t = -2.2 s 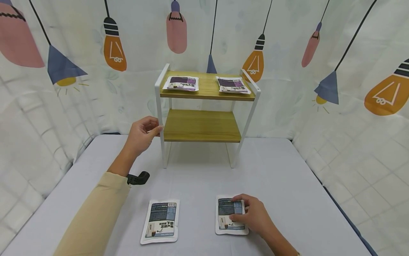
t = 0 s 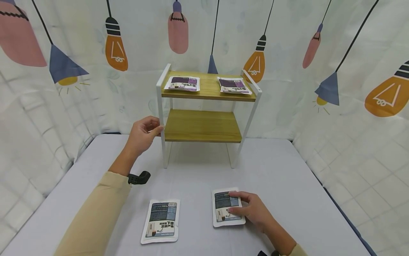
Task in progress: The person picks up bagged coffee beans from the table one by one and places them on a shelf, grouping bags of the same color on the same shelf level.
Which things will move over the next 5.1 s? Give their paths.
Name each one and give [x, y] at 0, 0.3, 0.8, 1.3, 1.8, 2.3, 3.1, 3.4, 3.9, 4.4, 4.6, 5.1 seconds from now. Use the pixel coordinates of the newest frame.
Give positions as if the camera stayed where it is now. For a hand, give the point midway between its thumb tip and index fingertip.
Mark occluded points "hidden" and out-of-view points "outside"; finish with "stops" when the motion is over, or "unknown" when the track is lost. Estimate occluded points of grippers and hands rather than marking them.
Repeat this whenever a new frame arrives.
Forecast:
white and blue coffee bag: [228, 208] [227, 205] [227, 201] [226, 197] [225, 193] [224, 190] [223, 183] [223, 181] [224, 178] [225, 174] [225, 173] [225, 170]
right hand: [222, 205] [223, 203] [222, 199] [221, 195] [220, 191] [219, 187] [219, 180] [219, 178] [219, 175] [221, 172] [221, 171] [221, 167]

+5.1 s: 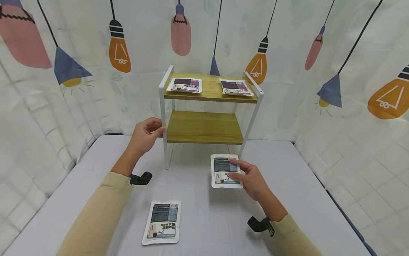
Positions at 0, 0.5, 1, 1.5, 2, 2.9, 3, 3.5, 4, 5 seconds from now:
white and blue coffee bag: [226, 171] [226, 168] [227, 166] [228, 162] [228, 158] [228, 153] [228, 152] [228, 150] [228, 149] [228, 147]
right hand: [223, 168] [223, 165] [224, 163] [225, 159] [225, 155] [226, 149] stops

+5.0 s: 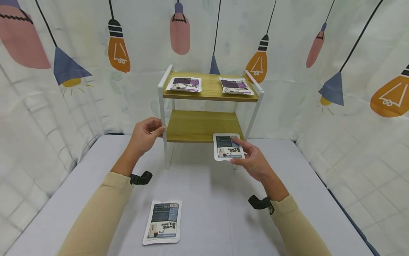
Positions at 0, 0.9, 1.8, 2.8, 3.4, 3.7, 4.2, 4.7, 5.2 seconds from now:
white and blue coffee bag: [228, 146] [228, 143] [228, 140] [228, 138] [227, 136] [227, 135] [227, 133] stops
right hand: [226, 150] [225, 148] [225, 146] [226, 144] [226, 142] [226, 141] [225, 140] stops

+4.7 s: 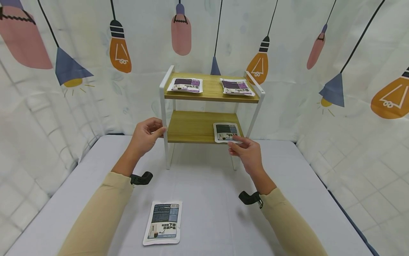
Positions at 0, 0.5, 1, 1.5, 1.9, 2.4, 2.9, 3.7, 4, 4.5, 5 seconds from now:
right hand: [225, 140] [224, 140] [223, 139] [222, 139] [223, 139] [224, 138] [223, 145] [207, 168] [195, 181] [183, 198] [172, 212]

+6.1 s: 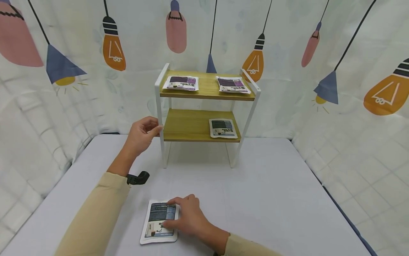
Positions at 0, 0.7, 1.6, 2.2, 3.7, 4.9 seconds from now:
white and blue coffee bag: [160, 221] [161, 222] [163, 222] [165, 222] [167, 219] [169, 208]
right hand: [156, 218] [156, 218] [156, 219] [158, 221] [159, 219] [162, 212]

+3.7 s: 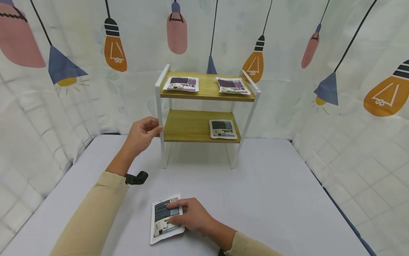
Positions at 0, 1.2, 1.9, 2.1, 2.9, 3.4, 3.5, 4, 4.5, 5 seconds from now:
white and blue coffee bag: [167, 219] [169, 208] [170, 202] [171, 200] [173, 190] [175, 185] [175, 184] [176, 179] [177, 173] [178, 168]
right hand: [159, 219] [162, 212] [165, 205] [165, 202] [167, 193] [169, 187] [169, 187] [170, 181] [172, 175] [172, 170]

